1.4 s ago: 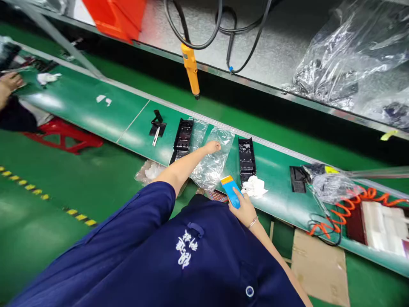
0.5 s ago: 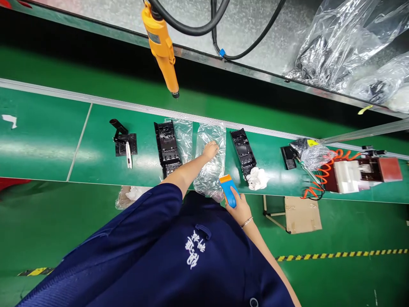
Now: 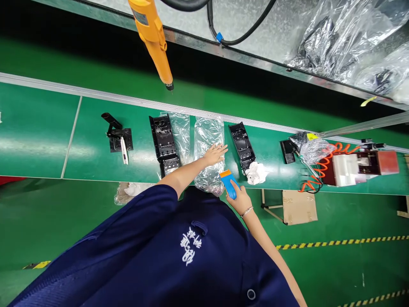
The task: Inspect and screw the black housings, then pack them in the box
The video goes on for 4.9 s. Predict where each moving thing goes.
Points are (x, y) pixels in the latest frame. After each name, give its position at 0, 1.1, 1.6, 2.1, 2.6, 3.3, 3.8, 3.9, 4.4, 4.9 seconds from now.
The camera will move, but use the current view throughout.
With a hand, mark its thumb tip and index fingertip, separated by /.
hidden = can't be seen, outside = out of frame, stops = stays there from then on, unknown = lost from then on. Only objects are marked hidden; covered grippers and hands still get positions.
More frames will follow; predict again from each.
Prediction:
blue and orange tape dispenser: (229, 183) (235, 182) (234, 185) (261, 181) (283, 178) (279, 177) stops
clear plastic bag: (209, 153) (210, 153) (211, 153) (209, 151) (210, 151) (214, 155) (216, 155) (215, 155) (213, 156) (226, 166)
left hand: (222, 157)/(227, 149) (223, 168)/(229, 157) (224, 166)/(229, 156) (222, 159)/(226, 150) (220, 178)/(221, 174) (220, 177)/(216, 173) (224, 163)/(221, 169) (225, 165)/(220, 170) (218, 165)/(214, 168) (218, 170)/(219, 165)
right hand: (227, 196)/(231, 180) (226, 174)/(232, 175) (223, 179)/(229, 177) unknown

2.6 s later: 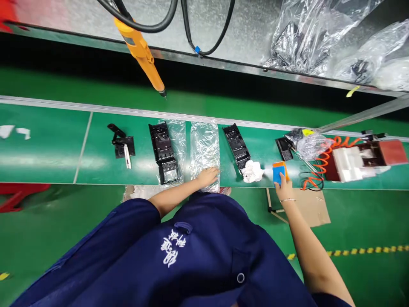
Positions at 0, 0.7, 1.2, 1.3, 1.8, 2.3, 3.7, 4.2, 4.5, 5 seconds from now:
clear plastic bag: (205, 152) (206, 154) (207, 153) (206, 152) (204, 153) (216, 160) (231, 165) (214, 164) (227, 170) (202, 133)
left hand: (216, 178)/(218, 174) (217, 177)/(213, 173) (218, 162)/(215, 169) (219, 164)/(215, 169) (212, 164)/(209, 167) (210, 167)/(212, 163) (238, 181)/(244, 174) (241, 184)/(245, 169) (220, 167)/(214, 153) (182, 129)/(177, 122)
right hand: (276, 183)/(282, 175) (221, 180)/(223, 176) (222, 179)/(217, 170) (219, 179)/(214, 171) (210, 185)/(209, 176) (231, 166)/(231, 172) unknown

